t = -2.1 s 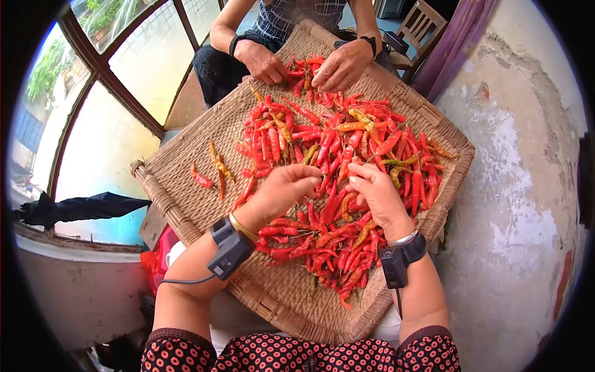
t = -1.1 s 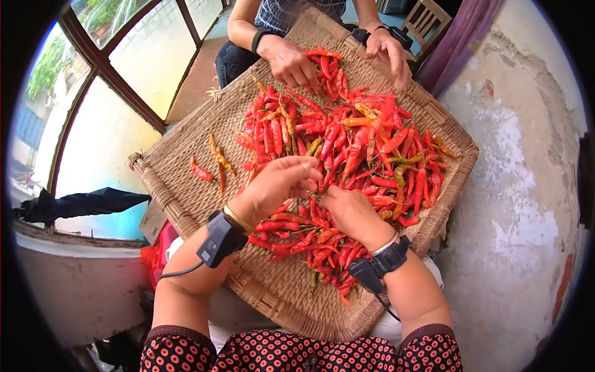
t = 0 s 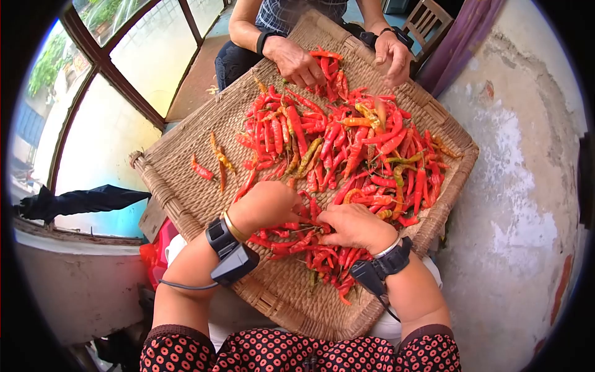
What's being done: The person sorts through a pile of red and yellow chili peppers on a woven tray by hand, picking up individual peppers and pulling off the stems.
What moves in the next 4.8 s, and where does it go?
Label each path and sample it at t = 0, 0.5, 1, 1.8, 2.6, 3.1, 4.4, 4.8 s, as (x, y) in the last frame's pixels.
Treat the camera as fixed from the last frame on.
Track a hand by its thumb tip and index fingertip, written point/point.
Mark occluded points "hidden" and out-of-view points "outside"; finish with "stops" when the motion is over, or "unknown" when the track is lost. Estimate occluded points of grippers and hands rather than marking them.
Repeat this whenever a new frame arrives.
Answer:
left hand: (294, 221)/(290, 212) (288, 214)/(285, 210) (292, 143)/(289, 128) (287, 163)/(286, 166) (280, 218)/(272, 211) (308, 195)/(303, 199) (294, 147)/(299, 142) (296, 155)/(305, 151)
right hand: (330, 234)/(327, 222) (337, 239)/(333, 231) (323, 218)/(316, 210) (366, 170)/(361, 163) (333, 218)/(329, 216) (328, 227)/(333, 219) (338, 197)/(335, 190) (377, 172)/(382, 158)

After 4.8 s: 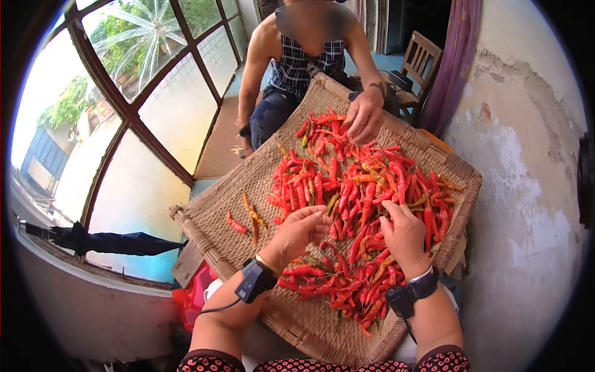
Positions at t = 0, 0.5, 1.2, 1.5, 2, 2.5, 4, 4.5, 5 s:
red chili pepper: hidden hidden (333, 230) (306, 176) hidden hidden hidden hidden hidden
red chili pepper: hidden hidden hidden hidden (355, 249) (344, 238) hidden hidden hidden
long red chili pepper: hidden hidden hidden hidden hidden hidden (299, 192) (295, 181) (305, 190)
left hand: (316, 212)/(324, 207) (339, 235)/(344, 233) (334, 230)/(336, 218) (301, 189)/(304, 179) (345, 246)/(351, 229) (343, 250)/(338, 253) (304, 197)/(310, 204) (290, 182)/(300, 188) (337, 248)/(344, 231)
right hand: (384, 218)/(387, 206) (392, 214)/(394, 196) (341, 271)/(335, 266) (374, 231)/(374, 215) (371, 232)/(370, 229) (365, 224)/(359, 221) (368, 231)/(369, 208) (349, 244)/(348, 235) (356, 241)/(349, 239)

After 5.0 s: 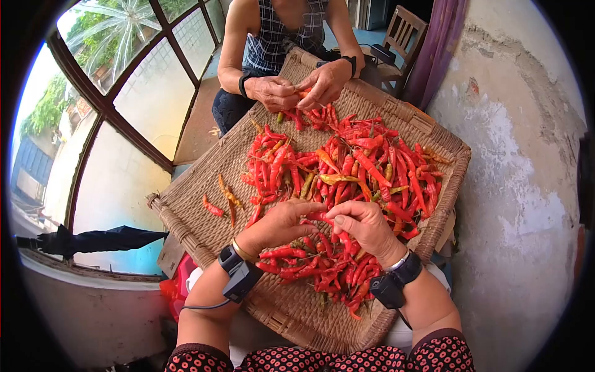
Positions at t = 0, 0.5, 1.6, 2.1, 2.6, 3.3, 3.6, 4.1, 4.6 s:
red chili pepper: (319, 217) (279, 159) hidden hidden hidden hidden hidden hidden hidden
plump red chili pepper: hidden hidden hidden hidden hidden hidden (326, 231) (328, 239) (303, 198)
left hand: (316, 227)/(323, 209) (252, 165)/(268, 168) (270, 176)/(279, 172) (325, 216)/(328, 211) (329, 224)/(333, 216) (287, 185)/(296, 183) (307, 201)/(315, 200) (318, 239)/(319, 230) (287, 208)/(289, 208)
right hand: (335, 219)/(328, 218) (353, 209)/(357, 194) (359, 208)/(365, 192) (350, 208)/(351, 189) (344, 208)/(347, 203) (354, 233)/(356, 229) (337, 239)/(339, 234) (337, 239)/(339, 233) (350, 207)/(350, 203)

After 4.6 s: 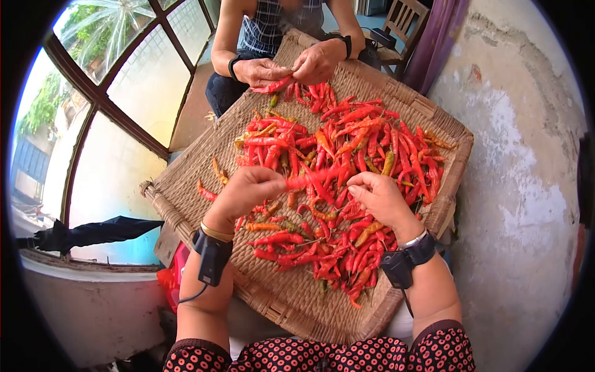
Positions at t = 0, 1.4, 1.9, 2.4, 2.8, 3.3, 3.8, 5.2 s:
bright red chili pepper: hidden hidden (314, 206) (252, 125) (278, 133) (277, 137) hidden hidden
left hand: (284, 191)/(286, 192) (279, 165)/(286, 161) (310, 209)/(320, 196) (255, 143)/(267, 141) (266, 147)/(275, 146) (258, 140)/(252, 127) (323, 221)/(337, 206) (331, 219)/(330, 220)
right hand: (351, 191)/(350, 187) (321, 218)/(320, 199) (325, 215)/(323, 217) (355, 198)/(358, 180) (349, 205)/(349, 178) (339, 195)/(337, 189) (317, 236)/(312, 231) (333, 192)/(328, 192)

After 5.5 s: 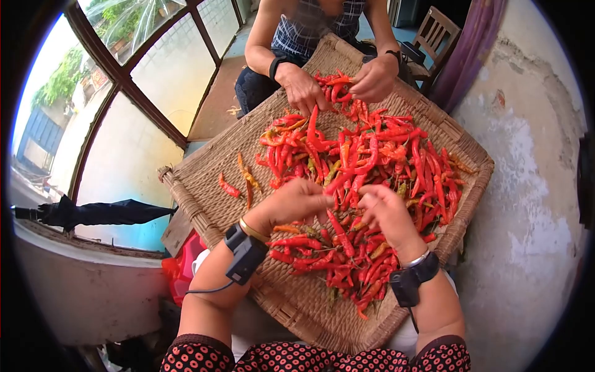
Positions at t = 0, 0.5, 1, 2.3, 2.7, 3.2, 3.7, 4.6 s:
curved red chili pepper: (337, 183) (337, 143) (337, 143) hidden hidden hidden hidden hidden
yellow chili pepper: hidden hidden hidden hidden hidden (382, 221) (356, 233) hidden
left hand: (332, 200)/(330, 210) (336, 211)/(342, 203) (323, 238)/(326, 231) (341, 199)/(339, 208) (305, 159)/(310, 152) (351, 219)/(356, 215) (352, 239)/(358, 227) (346, 209)/(351, 200)
right hand: (365, 197)/(360, 194) (342, 248)/(338, 239) (338, 262)/(333, 254) (343, 239)/(335, 241) (396, 204)/(395, 188) (388, 225)/(390, 212) (360, 244)/(365, 237) (381, 191)/(387, 175)

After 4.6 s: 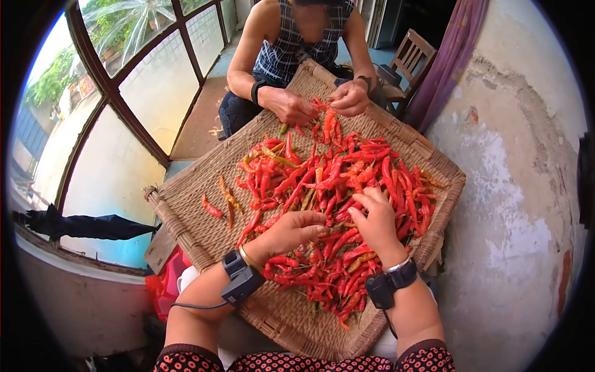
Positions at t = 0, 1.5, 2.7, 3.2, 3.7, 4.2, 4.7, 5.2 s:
long red chili pepper: hidden hidden hidden hidden (336, 273) (329, 260) hidden hidden
left hand: (322, 226)/(326, 218) (313, 247)/(318, 242) (305, 273)/(313, 265) (311, 269)/(316, 252) (327, 274)/(332, 269) (317, 256)/(318, 261) (324, 281)/(324, 271) (339, 282)/(338, 276)
right hand: (354, 209)/(360, 195) (330, 239)/(329, 237) (359, 243)/(359, 229) (373, 262)/(371, 255) (342, 288)/(340, 276) (381, 246)/(374, 241) (381, 246)/(375, 245) (366, 276)/(358, 271)

